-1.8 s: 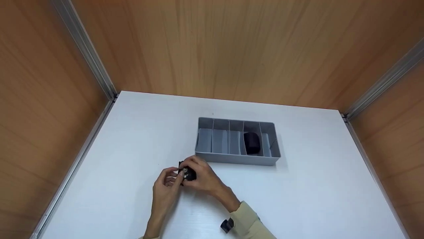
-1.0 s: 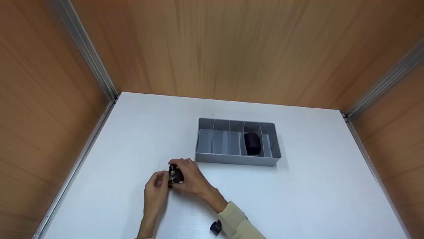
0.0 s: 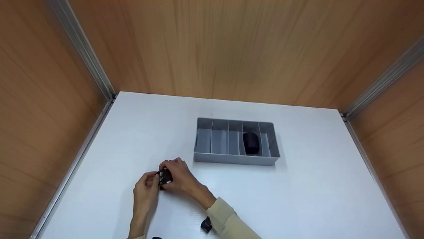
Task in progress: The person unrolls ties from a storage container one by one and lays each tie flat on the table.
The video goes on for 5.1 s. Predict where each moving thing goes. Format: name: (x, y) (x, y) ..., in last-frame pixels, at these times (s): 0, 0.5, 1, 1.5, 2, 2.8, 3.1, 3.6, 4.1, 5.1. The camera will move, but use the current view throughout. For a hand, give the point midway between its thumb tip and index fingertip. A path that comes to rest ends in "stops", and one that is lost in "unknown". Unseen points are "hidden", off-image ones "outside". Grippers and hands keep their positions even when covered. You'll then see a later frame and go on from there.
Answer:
black floral tie: (165, 177) (162, 177) (160, 178) (157, 178) (160, 178) (166, 178) (167, 178) (169, 178) (171, 178) (177, 178)
left hand: (155, 174) (151, 175) (149, 175) (147, 173) (149, 172) (154, 177) (154, 177) (156, 178) (158, 177) (160, 172)
right hand: (157, 178) (157, 178) (153, 178) (149, 179) (151, 179) (159, 179) (160, 178) (164, 177) (169, 175) (177, 175)

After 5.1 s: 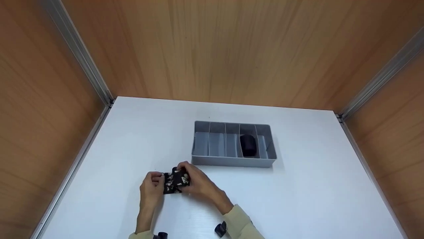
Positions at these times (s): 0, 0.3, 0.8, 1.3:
left hand: (159, 176) (162, 178) (164, 177) (174, 177)
right hand: (175, 179) (176, 178) (182, 180) (184, 180)

